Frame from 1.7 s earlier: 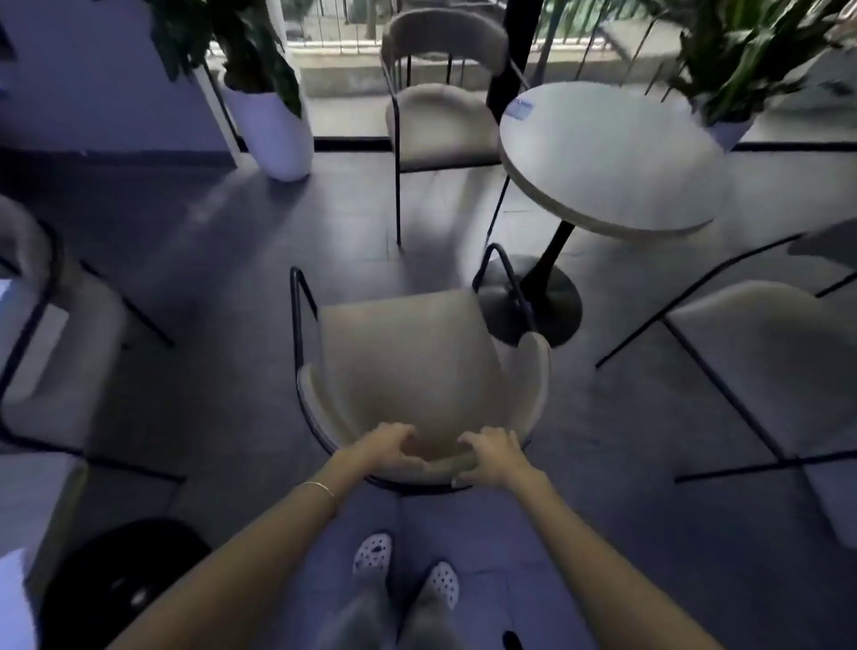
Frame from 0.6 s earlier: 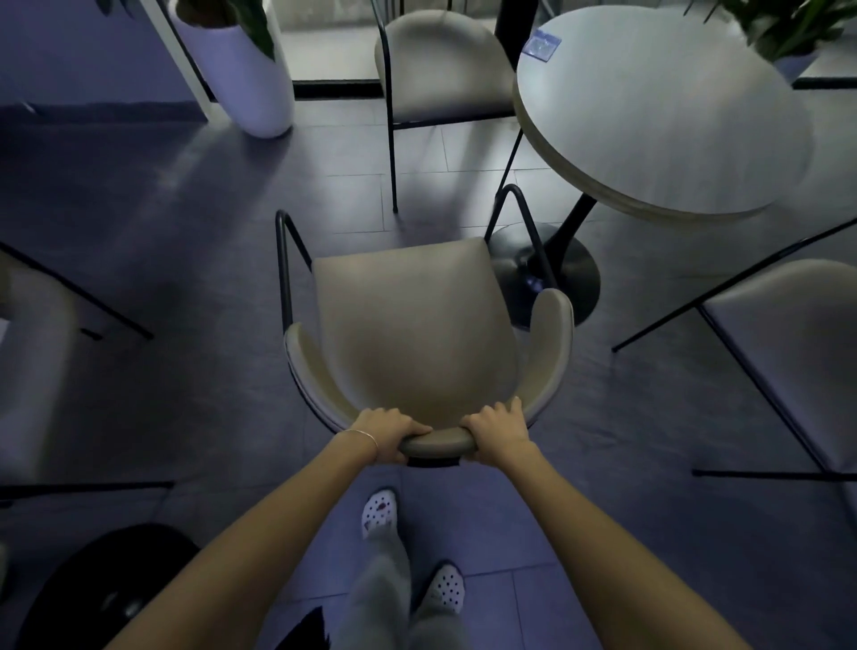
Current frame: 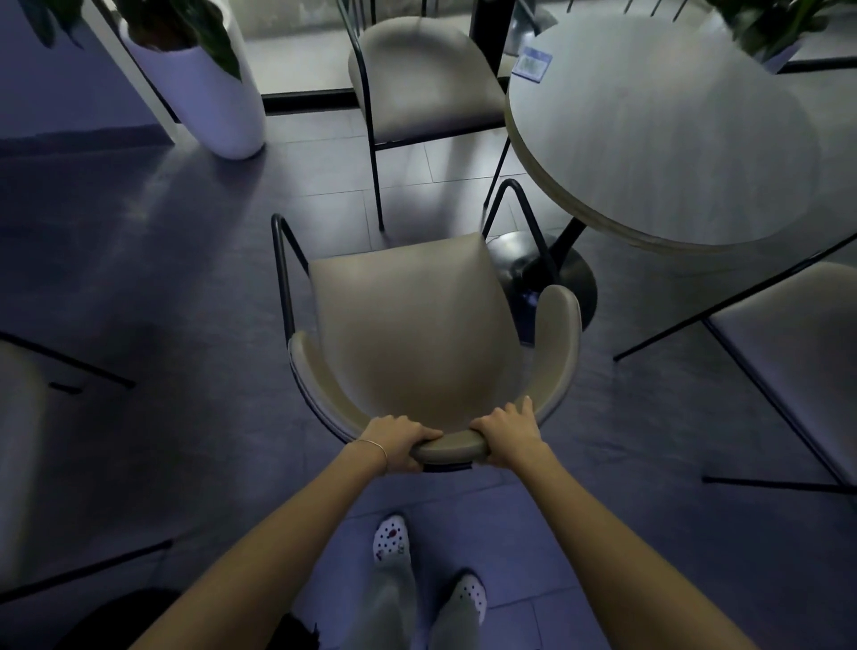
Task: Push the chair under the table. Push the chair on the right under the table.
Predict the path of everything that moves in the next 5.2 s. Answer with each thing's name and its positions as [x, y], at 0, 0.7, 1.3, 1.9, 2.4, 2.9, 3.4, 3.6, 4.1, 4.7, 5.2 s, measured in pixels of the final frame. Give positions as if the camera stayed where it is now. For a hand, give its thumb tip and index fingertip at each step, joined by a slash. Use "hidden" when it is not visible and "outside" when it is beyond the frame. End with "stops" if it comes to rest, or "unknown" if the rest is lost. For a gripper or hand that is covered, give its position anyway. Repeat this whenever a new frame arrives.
beige armchair with black metal frame: [801, 355] [801, 355] [801, 355] [801, 355] [801, 355] [801, 355] [801, 355] [801, 355] [827, 351] [815, 342] [797, 324]
left hand: [422, 457]/[447, 430] [491, 418]/[470, 358] [758, 425]/[761, 339] outside outside outside outside outside outside outside outside
right hand: [476, 458]/[476, 432] [485, 434]/[495, 381] [793, 452]/[833, 392] outside outside outside outside outside outside outside outside

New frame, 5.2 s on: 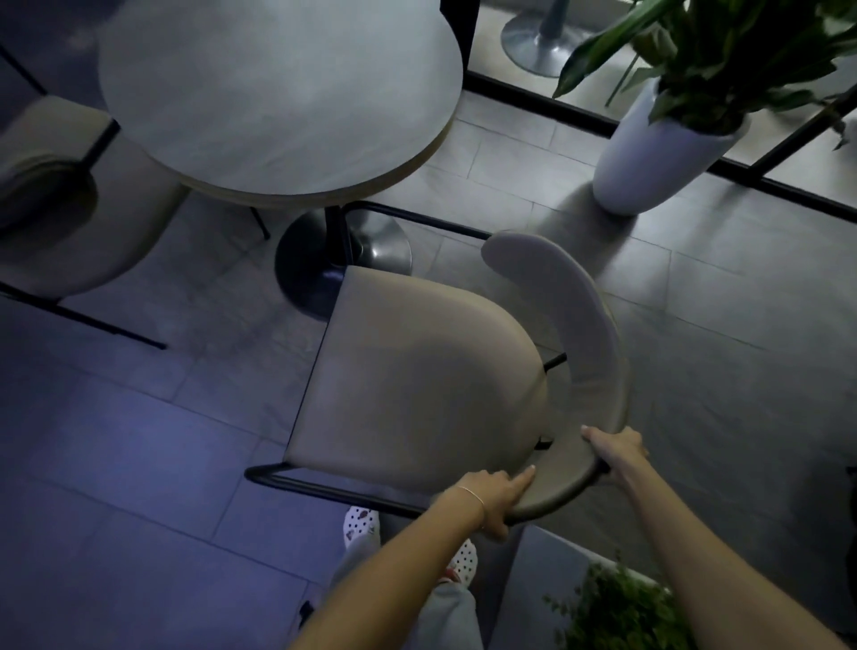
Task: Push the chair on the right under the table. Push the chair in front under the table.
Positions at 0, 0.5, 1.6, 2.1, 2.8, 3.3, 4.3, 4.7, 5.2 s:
beige armchair with black metal frame: [442, 382] [432, 387] [484, 361] stops
left hand: [501, 527]/[533, 458] [499, 541]/[523, 469] [515, 282]/[459, 238] [564, 214]/[502, 196] [595, 64]/[538, 44] outside outside outside outside
right hand: [575, 426]/[601, 434] [575, 434]/[616, 439] [537, 270]/[526, 219] [602, 208]/[584, 162] [611, 67]/[593, 21] outside outside outside outside

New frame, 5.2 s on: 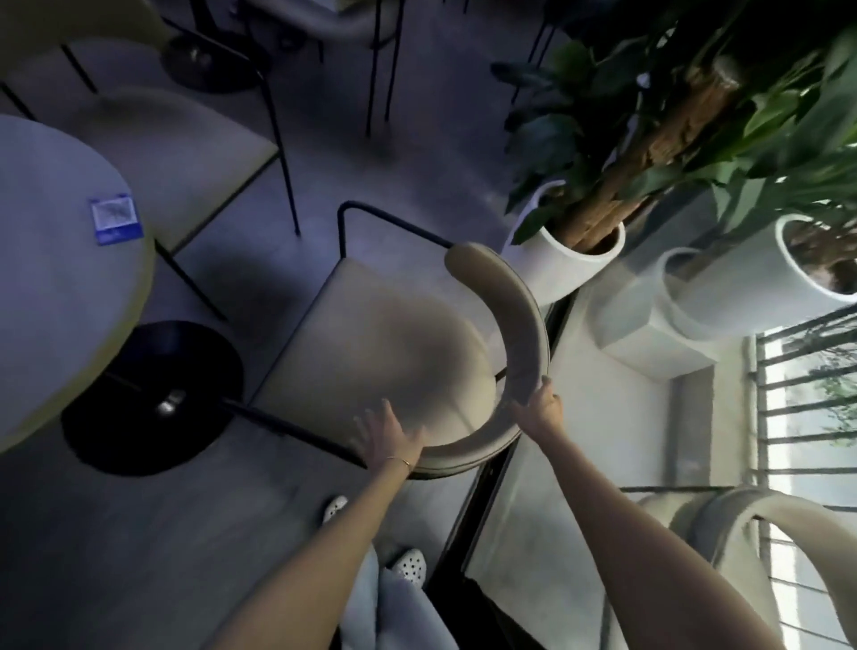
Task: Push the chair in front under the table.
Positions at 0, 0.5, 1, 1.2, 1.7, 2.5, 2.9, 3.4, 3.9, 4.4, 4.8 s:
beige armchair with black metal frame: [402, 369] [396, 367] [391, 366] [373, 367] [299, 367] [283, 367] [306, 360] [315, 365] [316, 370] [312, 352] [302, 339]
left hand: [419, 423]/[379, 397] [366, 432]/[296, 430] [358, 439]/[285, 434] [336, 438]/[260, 436] [238, 450]/[154, 458] [233, 399]/[161, 386] [235, 425]/[160, 440] [259, 449]/[202, 471] [254, 443]/[204, 464] [269, 408]/[220, 436] [274, 382]/[239, 411]
right hand: [508, 403]/[541, 380] [526, 357]/[544, 336] [522, 343]/[534, 325] [501, 339]/[512, 322] [419, 333]/[427, 314] [335, 304]/[311, 263] [351, 271]/[325, 238] [347, 261]/[331, 227] [343, 252]/[338, 235] [318, 221]/[313, 211] [291, 200]/[283, 188]

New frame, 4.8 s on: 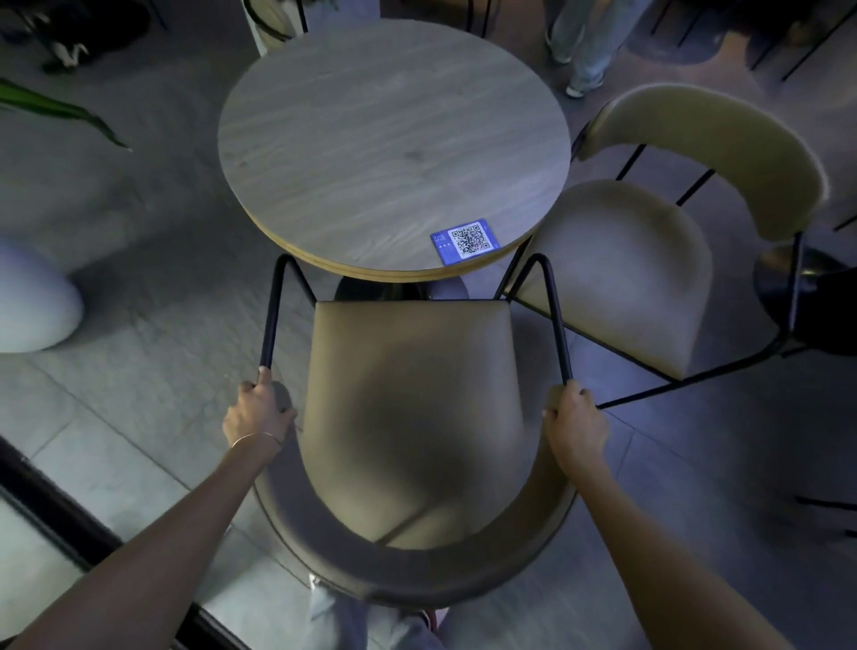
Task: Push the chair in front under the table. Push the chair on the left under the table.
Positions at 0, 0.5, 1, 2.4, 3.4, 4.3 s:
beige armchair with black metal frame: [412, 429] [419, 426] [551, 302] stops
left hand: [291, 411]/[263, 378] [295, 411]/[268, 379] [415, 382]/[375, 320] outside/[802, 188] [832, 133]/[777, 134] [738, 78]/[707, 104]
right hand: [550, 410]/[568, 398] [551, 404]/[572, 388] [567, 397]/[603, 348] outside [854, 120]/[822, 98] [747, 65]/[713, 63]

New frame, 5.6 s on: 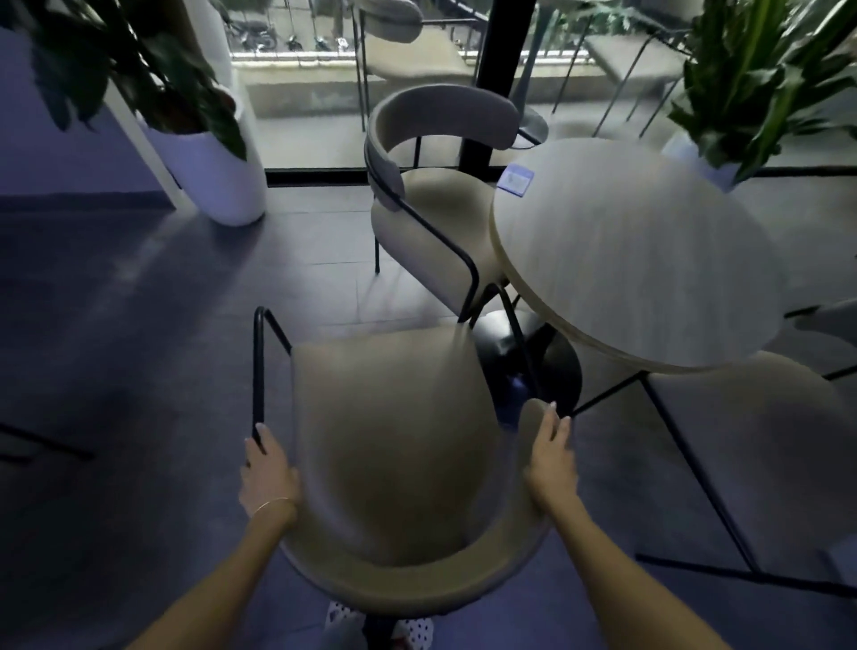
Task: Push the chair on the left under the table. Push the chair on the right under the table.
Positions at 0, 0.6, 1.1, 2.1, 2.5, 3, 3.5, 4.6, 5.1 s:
beige armchair with black metal frame: [399, 449] [409, 460] [420, 493] [480, 485] [475, 476] [493, 448] stops
left hand: [291, 466]/[255, 426] [301, 462]/[265, 426] [310, 479]/[281, 436] [410, 406]/[403, 364] [410, 395]/[403, 355] [447, 425]/[445, 361] [689, 513]/[681, 429] outside outside
right hand: [534, 462]/[559, 405] [546, 476]/[563, 427] [566, 542]/[593, 488] [621, 587]/[664, 557] [612, 579]/[654, 550] [605, 569]/[657, 540] [754, 618]/[838, 580] outside outside

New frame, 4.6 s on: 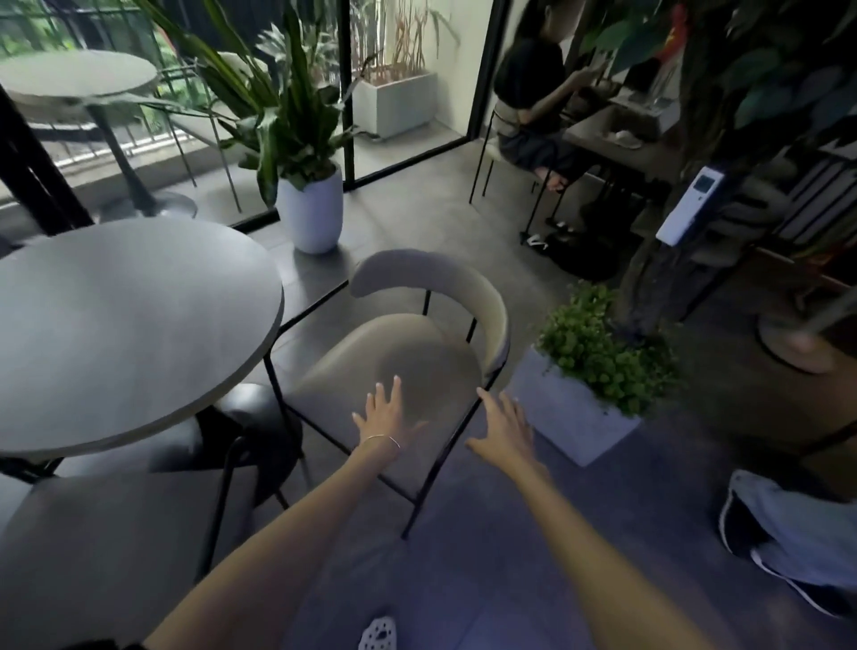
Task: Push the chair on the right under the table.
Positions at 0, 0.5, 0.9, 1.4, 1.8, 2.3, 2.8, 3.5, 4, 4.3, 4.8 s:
beige armchair with black metal frame: [395, 373] [395, 373] [395, 373] [395, 373] [395, 373] [411, 369] [410, 369] [418, 366] [418, 372] [403, 374] [385, 379]
left hand: [427, 420]/[394, 372] [478, 370]/[438, 343] [500, 349]/[457, 337] [504, 305]/[467, 303] [469, 322]/[440, 337] [484, 376]/[473, 403] [480, 373]/[474, 403] [457, 392]/[430, 408] [410, 408]/[367, 408] [386, 413]/[339, 411] [359, 414]/[308, 411]
right hand: [466, 435]/[483, 383] [511, 368]/[514, 330] [517, 336]/[507, 303] [498, 292]/[487, 271] [464, 277]/[446, 256] [411, 261]/[390, 243] [393, 261]/[385, 252] [430, 258]/[427, 249] [453, 271]/[456, 262] [442, 276]/[444, 266] [423, 277]/[425, 266]

